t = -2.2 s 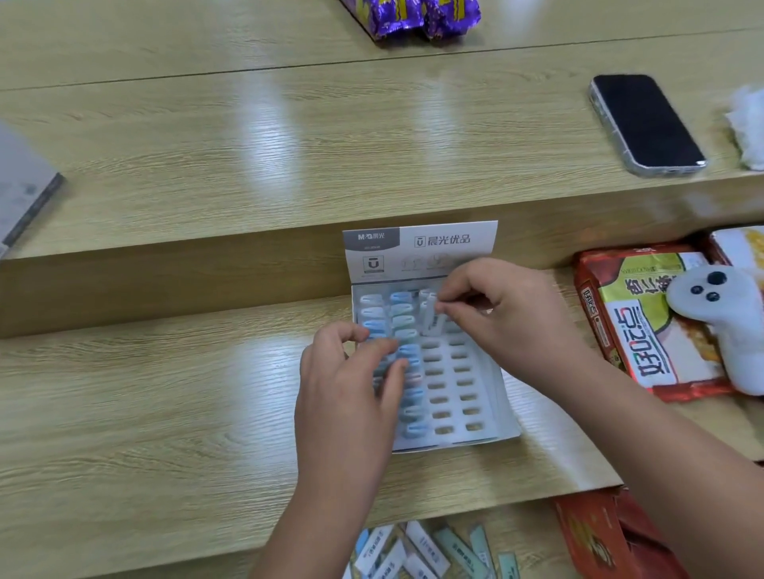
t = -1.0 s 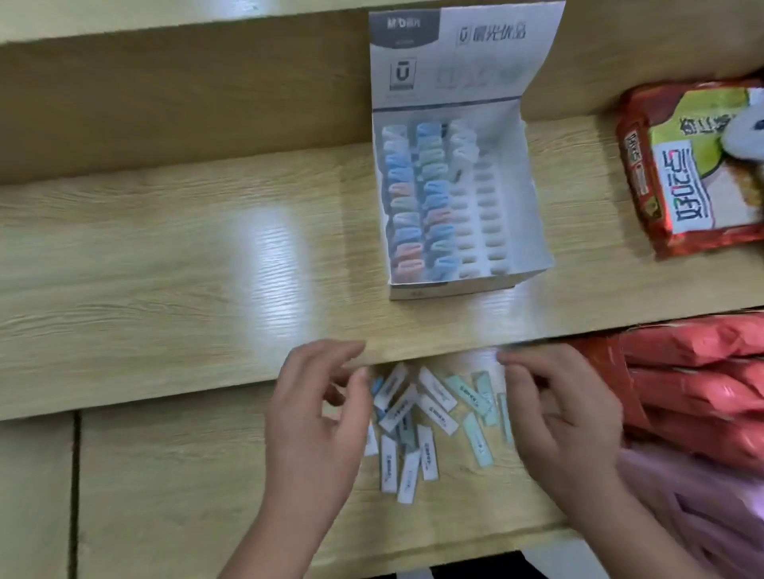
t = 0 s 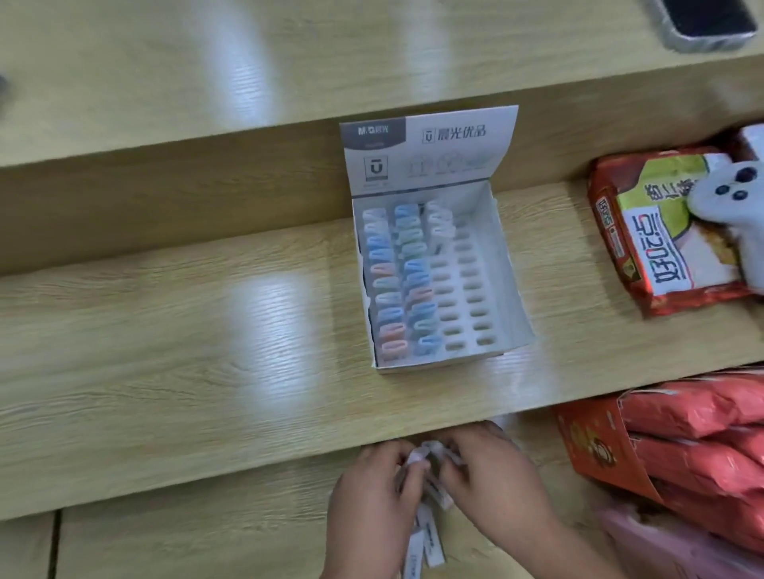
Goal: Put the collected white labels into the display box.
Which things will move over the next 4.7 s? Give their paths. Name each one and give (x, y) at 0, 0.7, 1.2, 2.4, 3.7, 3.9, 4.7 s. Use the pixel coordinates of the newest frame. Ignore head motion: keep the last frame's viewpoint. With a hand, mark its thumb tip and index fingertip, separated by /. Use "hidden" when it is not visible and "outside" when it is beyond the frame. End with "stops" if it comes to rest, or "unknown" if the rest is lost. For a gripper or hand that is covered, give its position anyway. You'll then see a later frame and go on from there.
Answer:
white label: (444, 452) (473, 213) (439, 237) hidden (446, 243) stops
white label: (417, 456) (415, 215) (401, 218) (448, 219) (449, 260) stops
white label: (438, 493) (438, 493) (438, 493) (438, 493) (438, 493) (438, 493) (429, 471)
left hand: (426, 457)/(419, 457) (427, 222)/(424, 211) (412, 224)/(412, 212) (450, 229)/(478, 201) (406, 310)/(402, 287) (344, 450)/(345, 427) (386, 457)/(385, 448)
right hand: (434, 460)/(437, 449) (482, 215)/(473, 183) (451, 231)/(444, 218) (460, 221)/(452, 208) (522, 287)/(510, 275) (519, 450)/(508, 442) (423, 475)/(424, 456)

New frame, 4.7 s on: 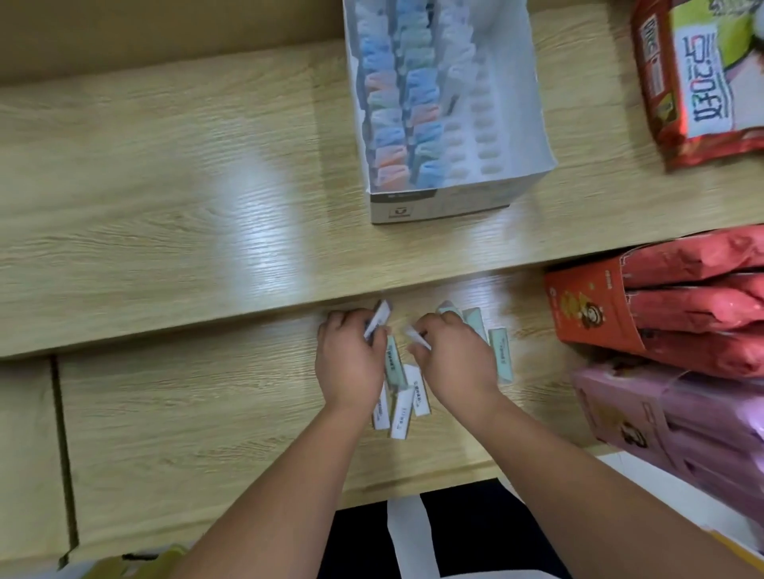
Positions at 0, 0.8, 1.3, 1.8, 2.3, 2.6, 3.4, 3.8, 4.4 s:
white label: (419, 339) (554, 12) (478, 52) (470, 64) (468, 78) (467, 80) (465, 85) stops
white label: (377, 319) (384, 7) (429, 5) (424, 15) (432, 2) (475, 2) (459, 96) (465, 112) (465, 112)
left hand: (378, 327)/(376, 319) (409, 30)/outside (444, 26)/outside (440, 23)/outside (444, 28)/outside (494, 29)/outside (430, 111)/(439, 96) (399, 118)/(411, 100) (341, 385)/(328, 373)
right hand: (414, 343)/(415, 327) (538, 47)/outside (470, 69)/(467, 55) (464, 84)/(465, 65) (470, 90)/(469, 71) outside (470, 117)/(475, 111) (505, 108)/(498, 102) (399, 394)/(418, 361)

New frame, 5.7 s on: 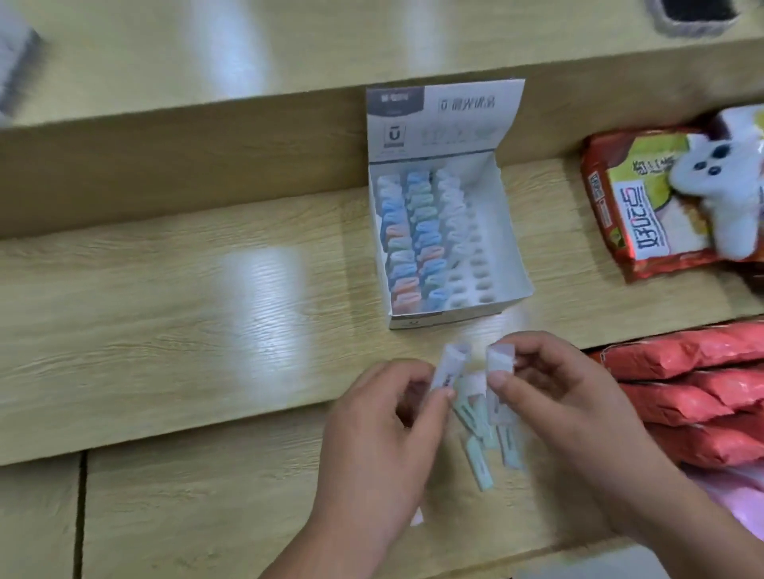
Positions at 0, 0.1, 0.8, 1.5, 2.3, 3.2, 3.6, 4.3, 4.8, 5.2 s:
white label: (500, 380) (520, 333) (465, 239) (462, 250) hidden hidden hidden (466, 264) stops
white label: (448, 371) (448, 308) (445, 220) (440, 222) (466, 233) (461, 269) (460, 282) (469, 272) stops
white label: (417, 517) (417, 517) (417, 517) (417, 517) (417, 517) (417, 517) (417, 517) (401, 490) (405, 480) (439, 424)
white label: (348, 455) (348, 455) (348, 455) (348, 455) (348, 455) (348, 455) (348, 455) (347, 470) (347, 442) (361, 427)
left hand: (449, 393)/(445, 381) (455, 334)/(450, 326) (445, 229)/(452, 218) (445, 227)/(447, 217) (457, 249)/(465, 234) (438, 270)/(444, 247) (435, 269)/(445, 248) (343, 451)/(338, 438) (345, 454)/(336, 443) (357, 435)/(361, 433)
right hand: (485, 379)/(487, 355) (508, 332)/(511, 312) (470, 249)/(470, 239) (472, 261)/(471, 249) (481, 224)/(471, 202) (470, 262)/(475, 253) (470, 273)/(467, 266) (399, 483)/(408, 453) (395, 479)/(402, 466) (437, 426)/(439, 421)

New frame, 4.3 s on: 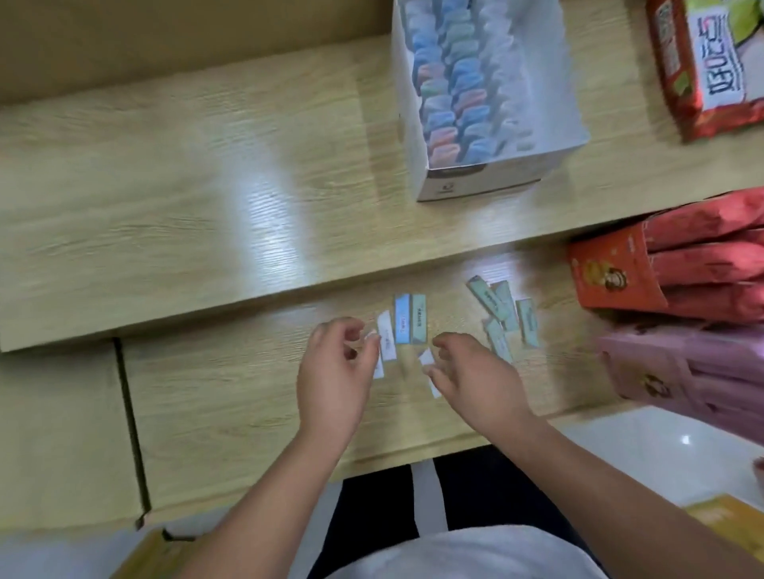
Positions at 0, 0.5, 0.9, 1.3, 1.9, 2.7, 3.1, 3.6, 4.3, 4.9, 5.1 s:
white label: (430, 368) (430, 363) (482, 284) (607, 18) (538, 95) (523, 115) (528, 106) hidden hidden hidden hidden
white label: (375, 356) (369, 337) (391, 306) (488, 5) outside outside outside outside outside outside outside
left hand: (373, 334)/(367, 323) (371, 344)/(361, 335) (389, 312)/(393, 310) (482, 60)/(510, 35) (506, 13)/(521, 4) (502, 24)/(515, 7) (517, 24)/(528, 5) outside (541, 113)/(498, 56) stops
right hand: (426, 364)/(433, 339) (419, 364)/(426, 353) (475, 294)/(477, 289) (602, 34)/(587, 20) (542, 117)/(532, 107) (540, 126)/(535, 123) (554, 104)/(528, 109) outside outside outside outside

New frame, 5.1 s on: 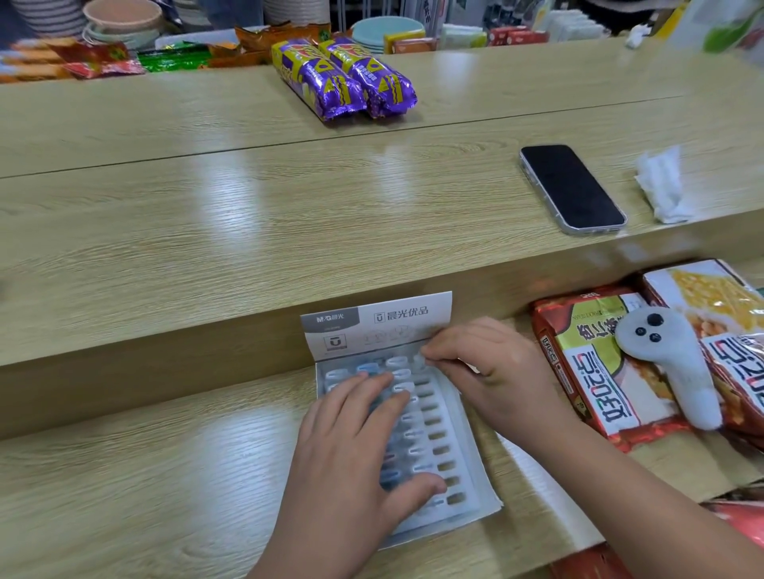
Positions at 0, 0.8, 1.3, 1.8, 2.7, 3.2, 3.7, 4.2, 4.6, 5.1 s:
white label: outside outside outside outside (340, 408) (368, 361) (371, 366) (409, 355) (433, 365) (428, 380)
green label: outside outside outside outside (463, 411) (425, 369) (420, 372) hidden hidden hidden
left hand: (447, 484)/(408, 405) (346, 530)/(342, 497) outside outside (355, 426)/(352, 407) (383, 365)/(388, 360) (387, 370)/(391, 363) (423, 365)/(418, 356) (410, 400)/(402, 371) (407, 428)/(403, 402)
right hand: (434, 356)/(429, 351) (535, 519)/(513, 498) outside outside (483, 414)/(445, 393) (443, 364)/(434, 349) (434, 371)/(427, 362) (432, 352)/(416, 329) (446, 356)/(440, 348) (443, 374)/(438, 366)

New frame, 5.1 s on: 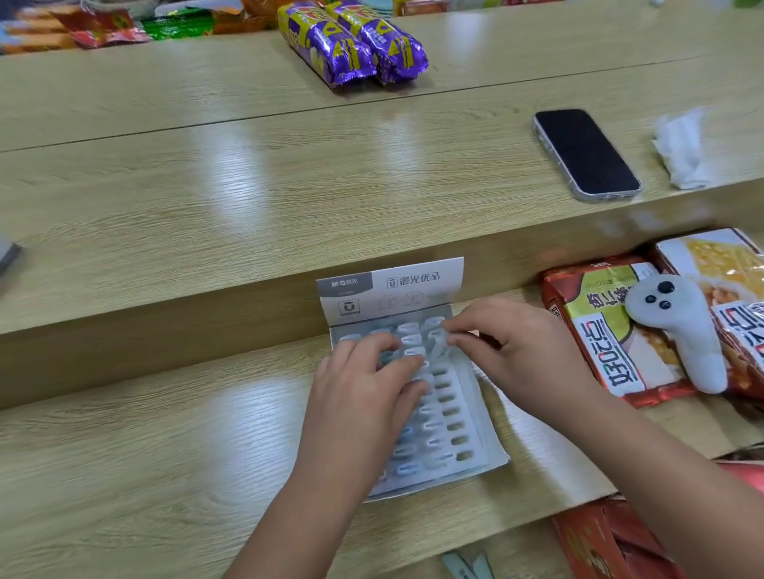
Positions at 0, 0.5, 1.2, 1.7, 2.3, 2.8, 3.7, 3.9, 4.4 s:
green label: outside outside outside outside (556, 556) (452, 353) hidden hidden hidden
blue label: outside outside outside outside (425, 548) (385, 341) (427, 351) (446, 348) (441, 371)
left hand: (417, 390)/(414, 365) (417, 385)/(413, 361) outside outside outside (402, 360)/(406, 355) (447, 374)/(439, 360) (474, 370)/(445, 358) (430, 409)/(418, 373)
right hand: (452, 338)/(447, 330) (448, 349)/(442, 341) outside outside (556, 560)/(562, 549) (462, 354)/(455, 341) (469, 357)/(449, 328) (463, 360)/(457, 349) (451, 365)/(444, 354)

